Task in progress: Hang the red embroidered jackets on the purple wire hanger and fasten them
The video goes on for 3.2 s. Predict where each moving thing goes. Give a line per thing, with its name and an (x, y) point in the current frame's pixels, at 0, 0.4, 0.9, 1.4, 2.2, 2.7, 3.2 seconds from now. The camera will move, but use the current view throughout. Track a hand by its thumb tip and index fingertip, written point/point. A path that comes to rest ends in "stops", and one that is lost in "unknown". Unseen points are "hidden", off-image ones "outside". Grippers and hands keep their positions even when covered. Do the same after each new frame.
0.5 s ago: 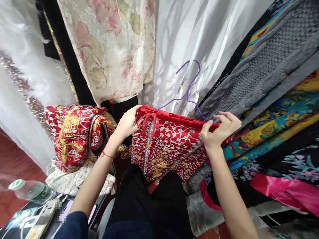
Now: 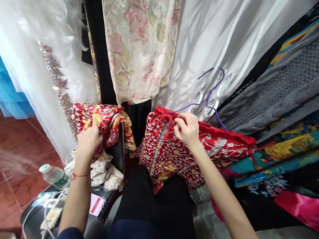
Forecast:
red embroidered drawstring skirt: (184, 147) (192, 149) (192, 149) (192, 154) (194, 148) (192, 148) (200, 152)
red jacket with gold embroidery: (102, 126) (112, 129) (127, 126) (129, 117) (146, 140) (147, 133) (156, 145)
left hand: (102, 134)/(94, 123) (110, 115)/(114, 110) (122, 131)/(115, 127) (129, 73)/(122, 78) (152, 129)/(146, 118) (146, 135)/(144, 138) (172, 119)/(164, 128)
right hand: (177, 123)/(174, 122) (129, 117)/(125, 102) (154, 92)/(151, 86) (146, 120)/(151, 124) (165, 110)/(159, 111) (176, 102)/(170, 102) (177, 103)/(176, 103)

